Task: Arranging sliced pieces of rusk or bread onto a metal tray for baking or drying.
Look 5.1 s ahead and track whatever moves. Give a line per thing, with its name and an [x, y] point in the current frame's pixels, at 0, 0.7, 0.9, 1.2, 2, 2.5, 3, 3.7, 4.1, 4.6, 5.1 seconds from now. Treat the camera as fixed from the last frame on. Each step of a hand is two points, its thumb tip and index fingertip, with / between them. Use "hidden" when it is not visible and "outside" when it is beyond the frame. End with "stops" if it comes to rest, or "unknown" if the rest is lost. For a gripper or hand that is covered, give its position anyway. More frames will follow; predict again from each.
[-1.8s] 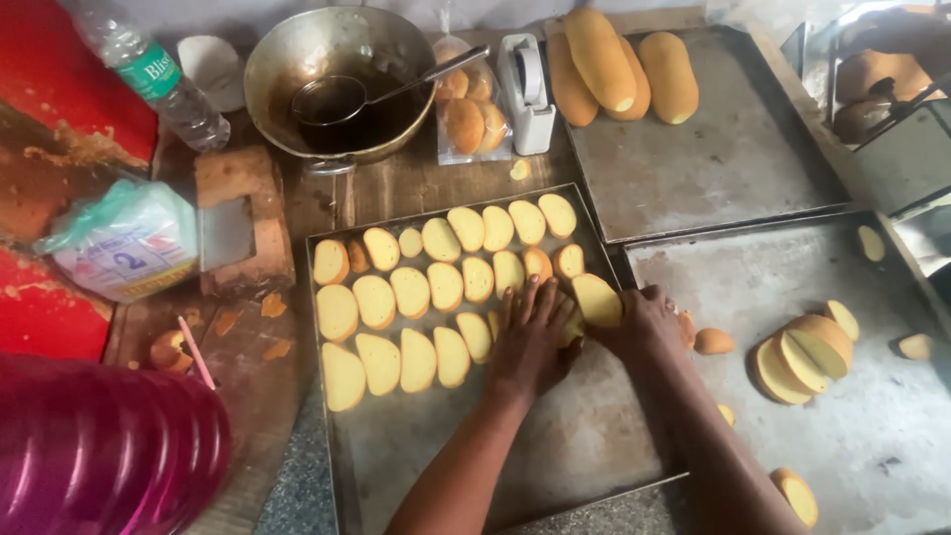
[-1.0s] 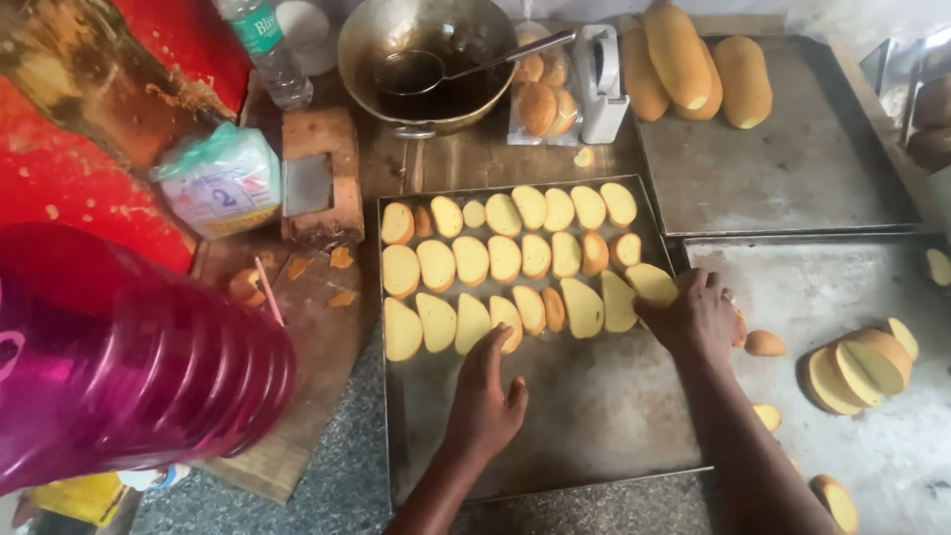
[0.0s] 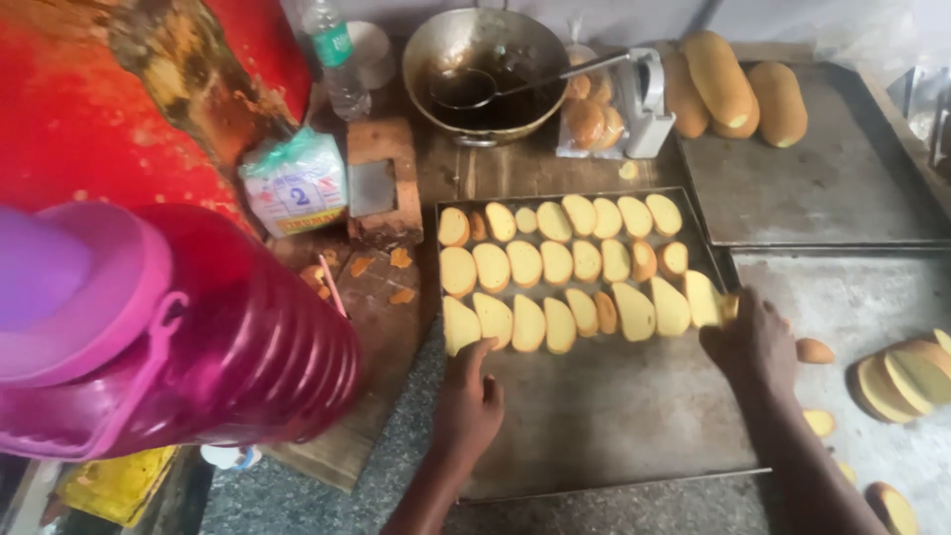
handful of bread slices: [722, 306] [563, 379] [521, 392] [507, 390] [519, 394] [519, 394] hidden hidden hidden hidden hidden
stack of bread slices: [899, 380] [899, 380] [899, 380] [899, 380] [913, 353] [646, 382] [578, 397] [597, 385] [638, 374] [625, 358] [625, 358]
bread slice: hidden hidden hidden hidden hidden [905, 367] [905, 367] [905, 367] [905, 367] [905, 367] [753, 351]
left hand: [490, 376]/[492, 341] [477, 429]/[458, 374] [475, 415]/[457, 367] [506, 411]/[493, 365] [525, 407]/[505, 365] [528, 410]/[507, 360] [525, 441]/[524, 356] [563, 416]/[545, 349] [595, 411]/[587, 345] [596, 399]/[589, 347] [601, 397]/[593, 349]
right hand: [702, 324]/[722, 304] [540, 402]/[575, 365] [516, 420]/[527, 366] [643, 377]/[647, 347] [859, 379]/[906, 348] [666, 371]/[653, 367] [548, 381]/[561, 376] [609, 371]/[611, 353] [634, 384]/[652, 361] [816, 350]/[837, 338] [741, 352]/[752, 329]

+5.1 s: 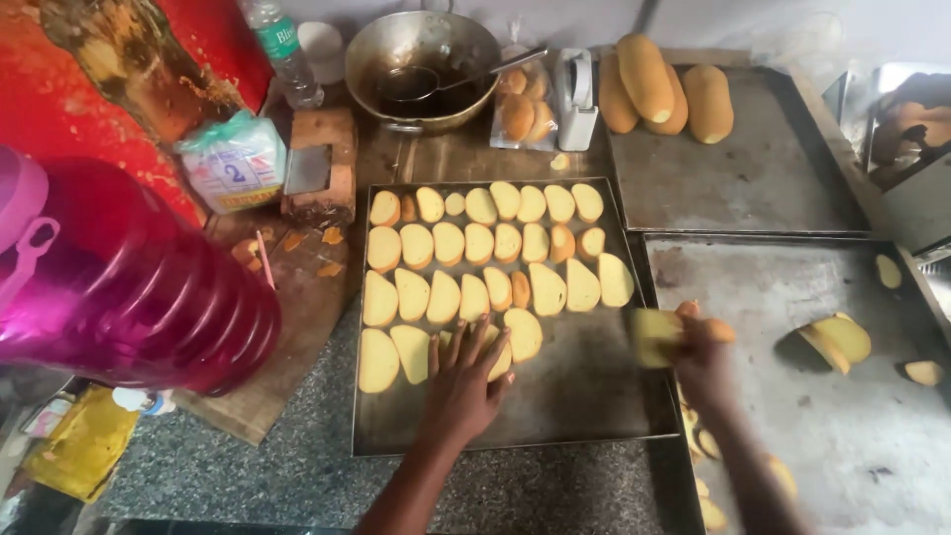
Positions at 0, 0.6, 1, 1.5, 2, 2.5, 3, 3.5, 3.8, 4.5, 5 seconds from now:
bread slice: [657, 337] [559, 333] stops
small stack of bread slices: [837, 342] [806, 335] [810, 335] [730, 352] [606, 320] [613, 336] stops
small bread slice: hidden hidden hidden [838, 329] [838, 329] [838, 329] [692, 386] [644, 407] stops
bunch of small bread scraps: [703, 424] [703, 424] [703, 424] [703, 424] [703, 424] [703, 424] [703, 424] [713, 440] [691, 426] [712, 482] [527, 395]
left hand: [512, 376]/[506, 330] [504, 376]/[503, 329] [508, 374]/[507, 329] [564, 383]/[574, 322] [559, 371]/[542, 314] [581, 362]/[586, 313] [580, 363]/[580, 317] [629, 415]/[631, 387] [630, 418]/[630, 389] [599, 420]/[605, 404] [512, 405]/[515, 379]
right hand: [664, 346]/[676, 325] [769, 342]/[814, 314] [780, 361]/[805, 317] [742, 349]/[749, 338] [611, 325]/[620, 323] [683, 324]/[689, 320] [680, 376]/[673, 353] [713, 493]/[722, 419] [685, 442]/[678, 337] [708, 493]/[706, 457] [563, 392]/[551, 362]

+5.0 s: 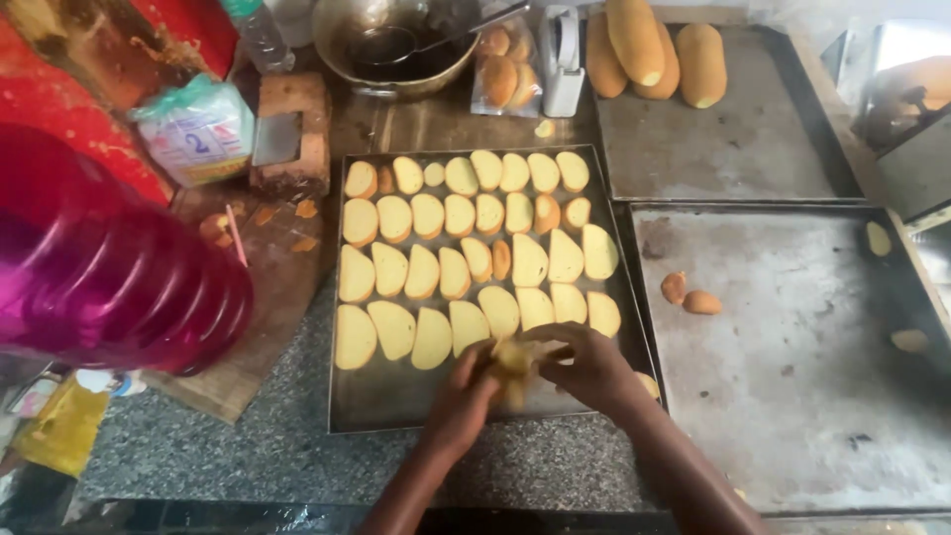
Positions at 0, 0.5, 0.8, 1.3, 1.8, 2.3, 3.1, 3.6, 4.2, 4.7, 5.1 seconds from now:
metal baking tray with bread slices: [483, 279] [483, 279] [467, 278] [442, 312] outside outside outside outside outside outside outside
bunch of small bread scraps: [513, 369] [496, 389] stops
left hand: [494, 380]/[498, 354] [381, 396]/[375, 381] [336, 390]/[322, 394] unknown
right hand: [545, 366]/[534, 337] [619, 359]/[620, 339] [630, 363]/[641, 336] [657, 392]/[667, 370] outside outside outside outside outside outside outside

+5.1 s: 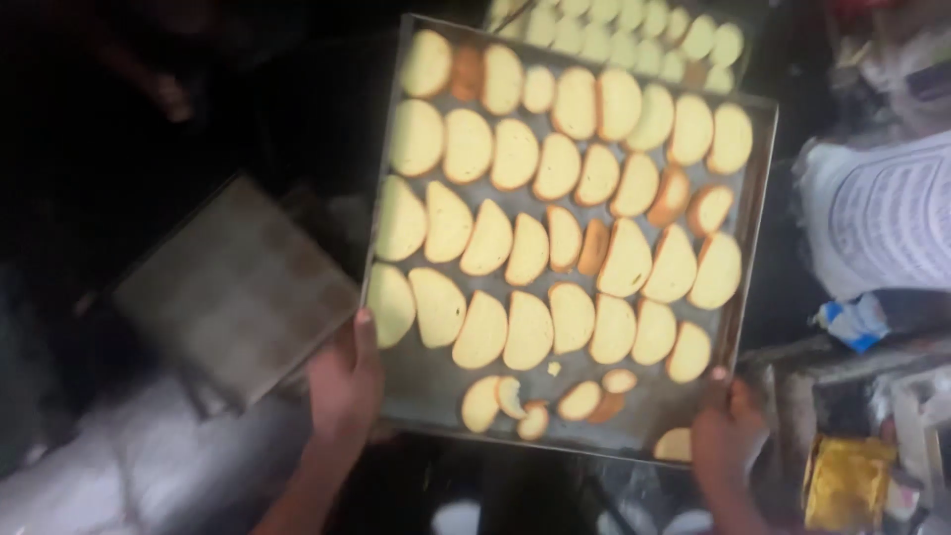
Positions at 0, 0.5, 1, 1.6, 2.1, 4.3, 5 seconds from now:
metal baking tray with bread slices: [565, 250] [577, 167] [569, 158] hidden hidden hidden hidden
stained metal baking tray: [238, 290] [238, 290] [238, 290] [316, 295] [404, 405] outside outside
left hand: [358, 318]/[367, 339] [418, 232]/[413, 233] [385, 393]/[359, 387] [245, 444]/[229, 494] outside unknown
right hand: [717, 373]/[707, 383] [730, 259]/[732, 264] [562, 336]/[556, 321] [428, 266]/[446, 272] unknown

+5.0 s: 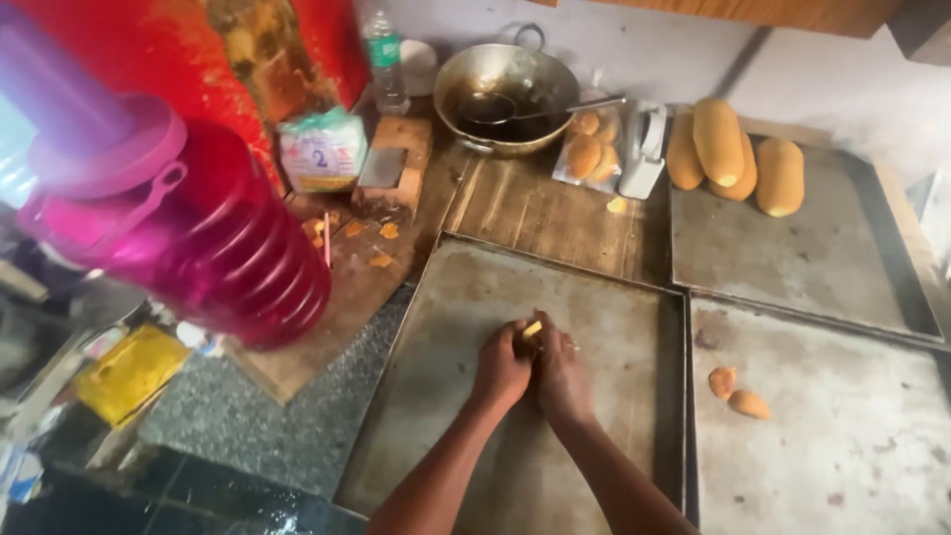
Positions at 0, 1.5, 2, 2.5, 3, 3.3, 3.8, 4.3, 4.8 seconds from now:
bread end piece: [530, 331] [451, 258] [458, 254] [464, 247] [465, 249] [466, 252] hidden hidden hidden
handful of small bread slices: hidden [748, 436] [769, 455] [764, 403] [577, 312] [506, 266] [536, 267] [562, 275] [578, 274]
left hand: [525, 344]/[521, 325] [445, 269]/[446, 251] [446, 293]/[448, 267] [450, 283]/[454, 261] [458, 267]/[458, 245] [451, 276]/[455, 253] [462, 269]/[459, 236] [474, 271]/[473, 235] [481, 276]/[479, 240]
right hand: [545, 351]/[543, 319] [727, 433]/[762, 396] [803, 177]/[790, 168] [738, 364]/[749, 326] [571, 303]/[590, 287] [492, 270]/[516, 251] [522, 272]/[543, 260] [547, 277]/[564, 269] [573, 283]/[583, 272]

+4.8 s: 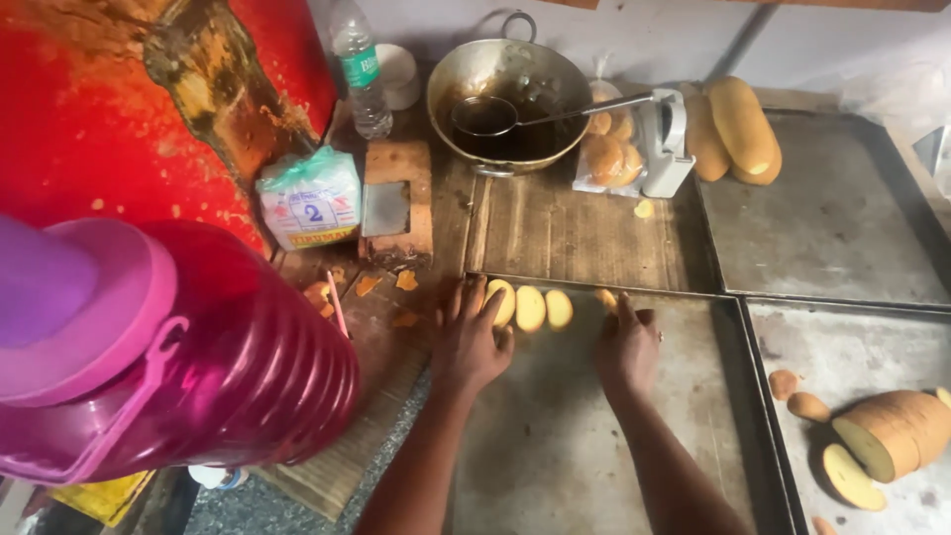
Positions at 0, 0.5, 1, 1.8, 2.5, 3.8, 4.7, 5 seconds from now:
handful of small bread slices: [606, 300] [583, 311] [576, 301] [576, 301] [576, 301] hidden hidden hidden
handful of bread slices: [853, 471] [853, 471] [851, 462] [846, 467] [644, 330] [694, 315] [702, 320] [702, 320]
left hand: [510, 332]/[501, 290] [600, 330]/[576, 299] [589, 316]/[573, 294] [593, 313]/[576, 291] [584, 317]/[572, 290] [612, 334]/[599, 297] stops
right hand: [607, 317]/[614, 301] [730, 384]/[745, 348] [811, 471]/[833, 424] [812, 488]/[822, 429] [643, 330]/[646, 307] [673, 323]/[703, 307] [756, 349]/[764, 329] [860, 453]/[912, 423]

